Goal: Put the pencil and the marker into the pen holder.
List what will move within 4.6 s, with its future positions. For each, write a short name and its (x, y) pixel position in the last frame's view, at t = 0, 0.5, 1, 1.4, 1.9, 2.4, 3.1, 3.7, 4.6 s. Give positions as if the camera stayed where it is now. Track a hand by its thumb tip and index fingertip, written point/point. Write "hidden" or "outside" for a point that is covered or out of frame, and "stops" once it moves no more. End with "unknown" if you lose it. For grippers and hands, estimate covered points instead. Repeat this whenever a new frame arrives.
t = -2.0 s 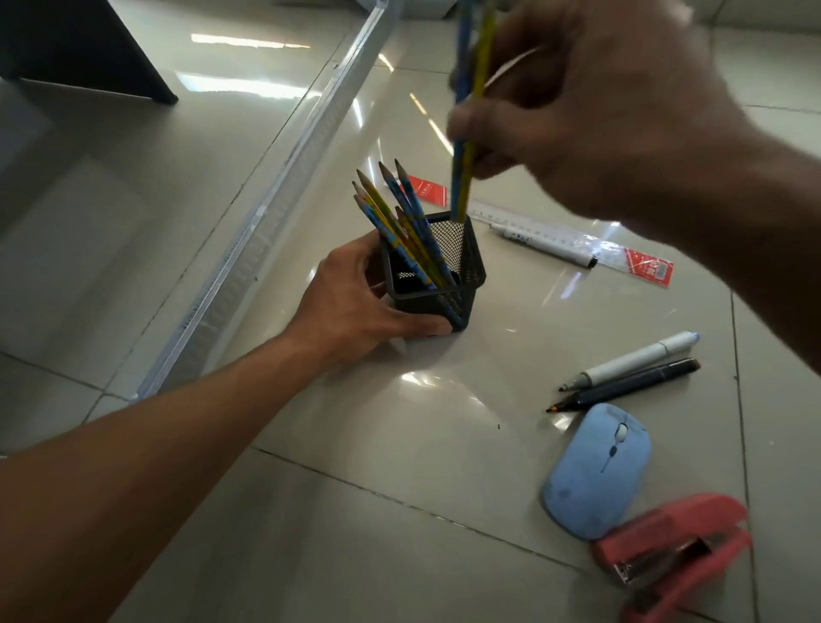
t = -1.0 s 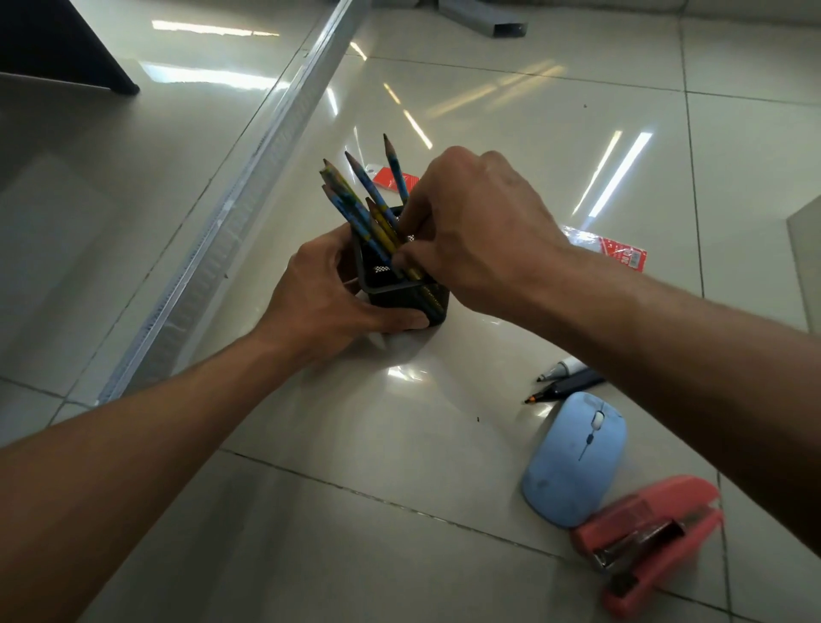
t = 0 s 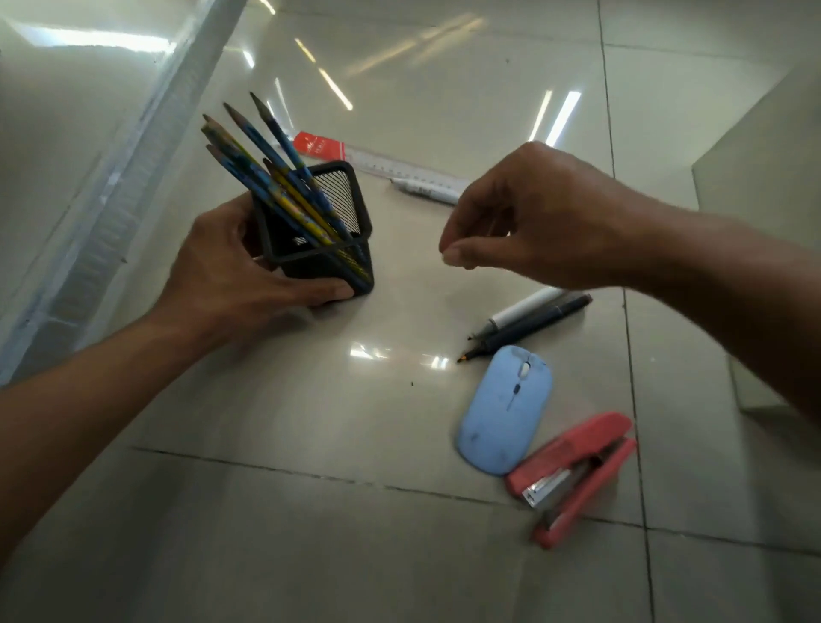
black marker with orange tip: (529, 326) (518, 337) (525, 300) (365, 62) (301, 179) (310, 197) (318, 197) stops
white marker with grey tip: (523, 310) (523, 310) (523, 310) (523, 310) (523, 310) (523, 310) (523, 310) (514, 300) (237, 170)
right hand: (445, 256)/(442, 253) (538, 334)/(519, 323) (526, 315)/(512, 294) (358, 50)/(375, 62) (310, 192)/(306, 176) (306, 222)/(317, 187) (481, 302)/(472, 288) (512, 314)/(497, 303) (248, 187)/(251, 165)

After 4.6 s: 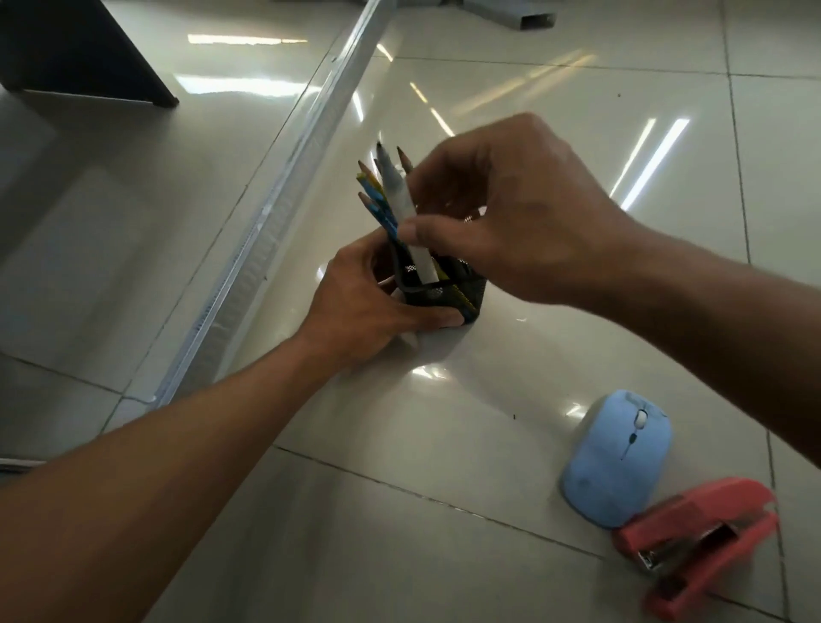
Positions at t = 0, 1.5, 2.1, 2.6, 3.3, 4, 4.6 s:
white marker with grey tip: (405, 216) (418, 263) (414, 252) stops
white marker with black end: (555, 231) (555, 231) (555, 231) (555, 231) (544, 197) (450, 218) (437, 260)
right hand: (401, 227)/(403, 207) (391, 219)/(410, 198) (633, 226)/(640, 230) (586, 242)/(590, 212) (552, 205)/(548, 189) (451, 236)/(455, 212) (433, 227)/(445, 220)

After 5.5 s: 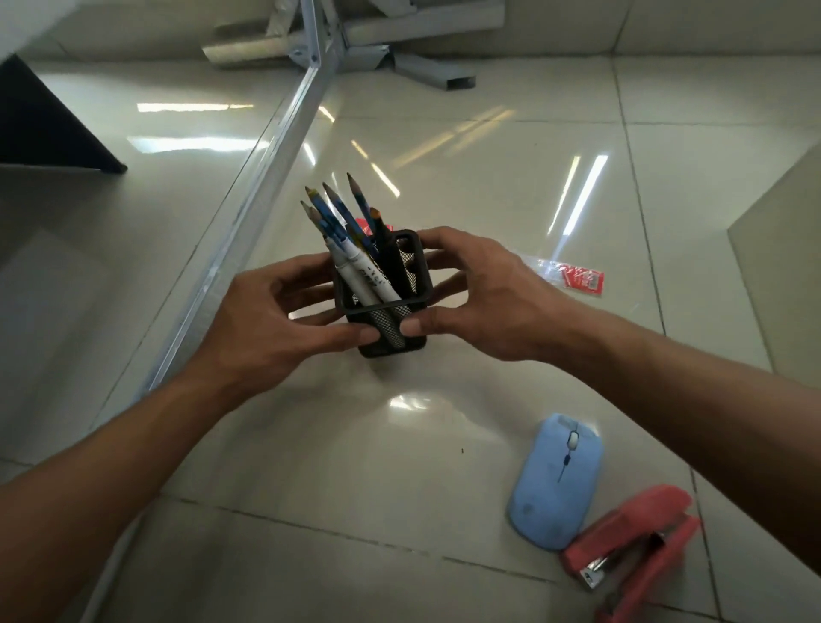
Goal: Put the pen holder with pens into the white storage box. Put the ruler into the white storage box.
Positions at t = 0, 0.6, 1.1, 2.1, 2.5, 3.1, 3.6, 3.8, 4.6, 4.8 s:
black mesh pen holder: (384, 293) outside outside outside outside outside outside stops
clear ruler with red ends: (545, 270) (545, 270) (545, 270) (545, 270) (545, 270) (545, 270) (545, 270) (545, 270) (492, 253) (493, 257)
left hand: (369, 341)/(354, 256) outside outside outside outside outside outside (656, 169)/(632, 101) (479, 265)/(474, 216) (480, 269)/(487, 233)
right hand: (403, 328)/(399, 241) outside outside outside outside outside outside (708, 165)/(689, 126) (540, 278)/(541, 258) (541, 279)/(543, 262)

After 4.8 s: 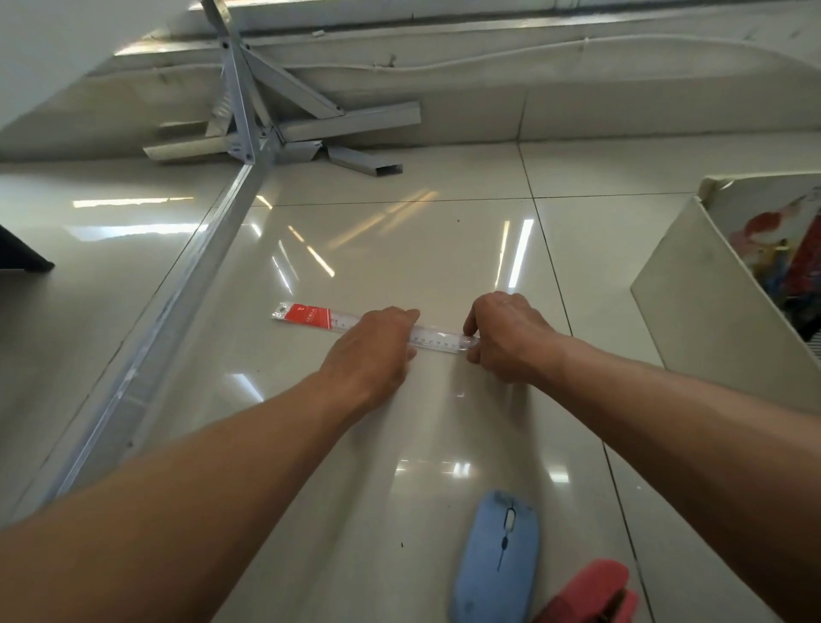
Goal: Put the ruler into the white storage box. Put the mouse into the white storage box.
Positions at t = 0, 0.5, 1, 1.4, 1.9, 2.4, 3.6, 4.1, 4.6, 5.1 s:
clear ruler with red ends: (416, 337) (422, 349) (420, 302) outside outside outside (722, 190) stops
left hand: (410, 345)/(415, 308) (401, 346)/(412, 333) (334, 296)/(356, 298) (430, 5)/outside (804, 25)/outside (753, 89)/(766, 68) (688, 149)/(654, 35) (515, 452)/(496, 368) outside/(527, 512) outside/(519, 496)
right hand: (471, 349)/(472, 331) (479, 357)/(472, 337) (522, 320)/(512, 314) (707, 98)/(712, 82) outside outside outside (519, 413)/(501, 359) (520, 571)/(503, 493) (496, 555)/(499, 473)

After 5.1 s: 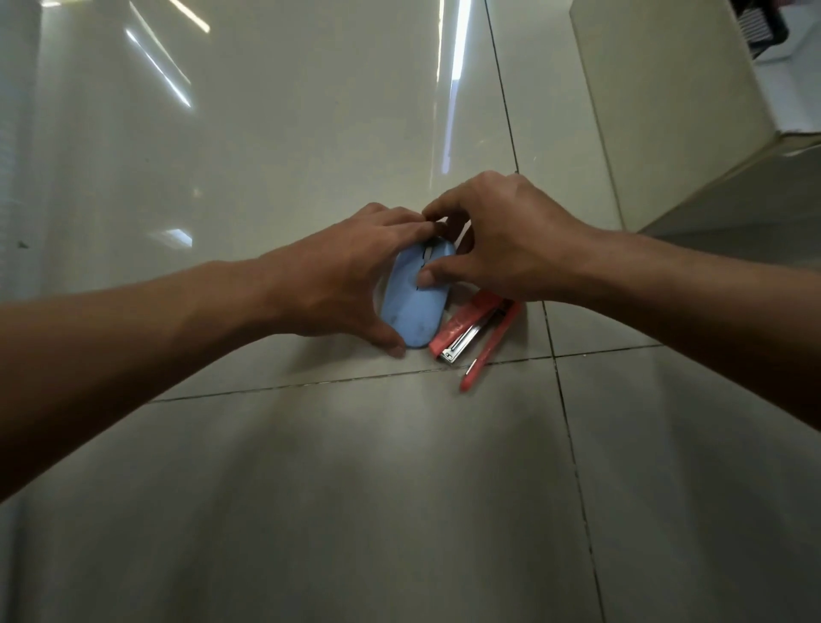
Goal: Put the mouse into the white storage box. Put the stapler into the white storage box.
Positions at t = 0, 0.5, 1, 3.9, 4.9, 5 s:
blue computer mouse: (416, 292) (422, 156) outside (748, 107) stops
red stapler: (477, 333) (477, 333) (477, 333) (477, 333) (490, 263) (497, 205)
left hand: (411, 359)/(437, 233) (423, 218)/(441, 56) outside (626, 211)/(556, 179) (489, 300)/(481, 253) (489, 234)/(485, 193)
right hand: (414, 276)/(419, 218) (434, 142)/(455, 135) outside (524, 236)/(490, 192) (493, 280)/(479, 248) (503, 222)/(497, 181)

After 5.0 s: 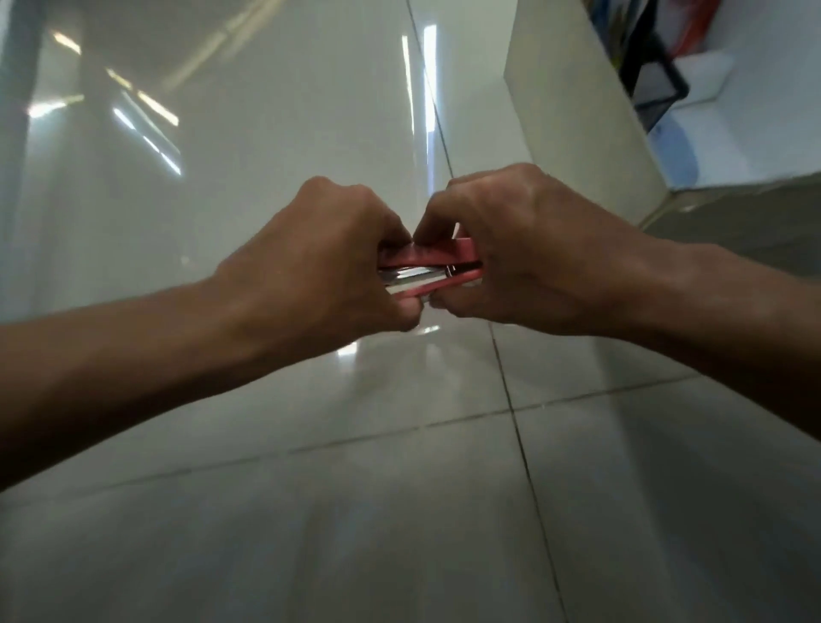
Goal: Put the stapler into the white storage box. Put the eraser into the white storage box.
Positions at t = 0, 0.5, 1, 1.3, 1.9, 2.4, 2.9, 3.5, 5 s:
red stapler: (432, 267) outside outside (795, 41) (762, 114) (761, 103) (767, 96) (755, 131) (755, 131)
left hand: (418, 301)/(416, 259) outside outside (765, 18)/(796, 41) (750, 101)/(798, 61) (753, 75)/(756, 73) (728, 81)/(740, 74) outside (328, 287)/(279, 210)
right hand: (433, 287)/(424, 248) outside outside (763, 61)/(808, 45) (773, 85)/(783, 70) (780, 93)/(767, 83) (747, 95)/(746, 89) outside (363, 280)/(392, 201)

